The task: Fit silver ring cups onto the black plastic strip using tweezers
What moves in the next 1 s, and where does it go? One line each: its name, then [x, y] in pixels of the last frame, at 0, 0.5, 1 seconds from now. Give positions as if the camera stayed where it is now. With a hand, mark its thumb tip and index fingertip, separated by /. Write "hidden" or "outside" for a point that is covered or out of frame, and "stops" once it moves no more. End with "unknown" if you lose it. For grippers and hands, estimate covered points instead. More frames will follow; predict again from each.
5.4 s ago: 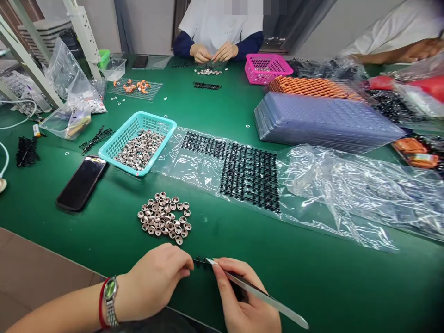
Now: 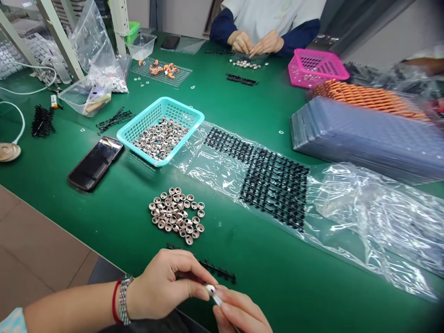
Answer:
silver ring cup: [210, 290] [205, 275] hidden
left hand: [213, 298]/[219, 293] [206, 292]/[216, 270] [164, 160]/[172, 154]

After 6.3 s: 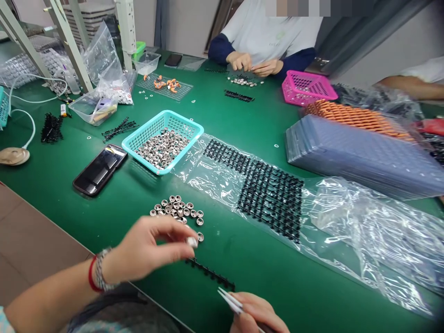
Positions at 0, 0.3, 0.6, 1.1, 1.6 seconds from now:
metal tweezers: hidden [252, 305] [245, 293] stops
black plastic strip: [209, 272] [209, 272] [209, 272] [194, 260] [191, 259]
left hand: [199, 250]/[198, 240] [163, 162]/[167, 146] [202, 236]/[197, 239] [182, 259]/[190, 265] [180, 259]/[188, 265]

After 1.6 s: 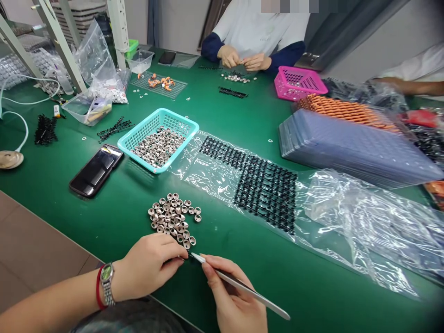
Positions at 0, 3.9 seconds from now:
metal tweezers: [241, 286] [261, 298]
left hand: [179, 257]/[187, 262] [163, 175]/[170, 156]
right hand: [205, 264]/[202, 263] [217, 269]/[217, 268]

